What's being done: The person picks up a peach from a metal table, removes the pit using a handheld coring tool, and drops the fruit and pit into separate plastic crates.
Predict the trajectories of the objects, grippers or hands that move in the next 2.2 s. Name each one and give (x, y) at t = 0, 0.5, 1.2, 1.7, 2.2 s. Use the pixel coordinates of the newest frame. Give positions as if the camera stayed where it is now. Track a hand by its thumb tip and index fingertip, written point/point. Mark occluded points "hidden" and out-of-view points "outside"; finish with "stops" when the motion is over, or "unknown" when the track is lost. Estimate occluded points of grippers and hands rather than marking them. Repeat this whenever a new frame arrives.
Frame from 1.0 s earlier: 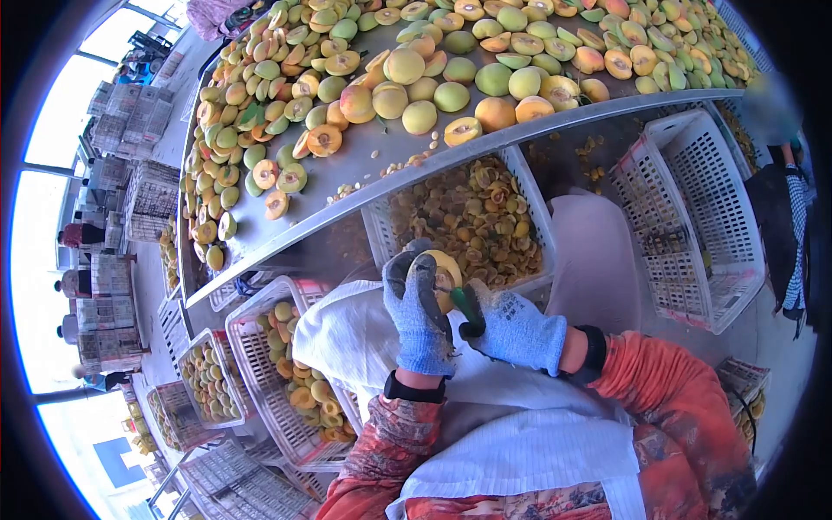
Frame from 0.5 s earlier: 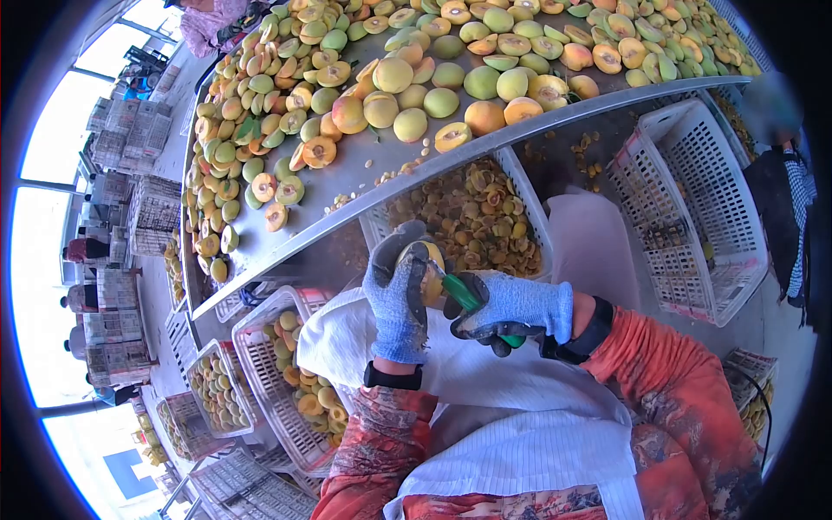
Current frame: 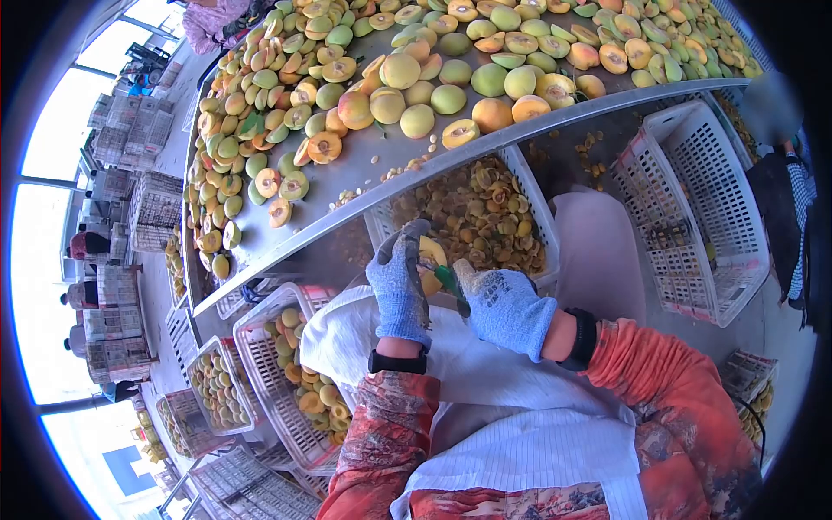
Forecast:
yellow peach half: (430, 263) (418, 241) (428, 241) (422, 235) (423, 255)
green-handled coring tool: (450, 282) (444, 279) (446, 280) (437, 283) (456, 233)
left hand: (409, 234)/(416, 226) (393, 223)/(398, 212) (412, 216)/(414, 204) (396, 201)/(415, 193) (417, 225)/(424, 205)
right hand: (460, 308)/(463, 271) (447, 305)/(449, 265) (456, 316)/(456, 296) (434, 318)/(432, 308) (449, 253)/(448, 239)

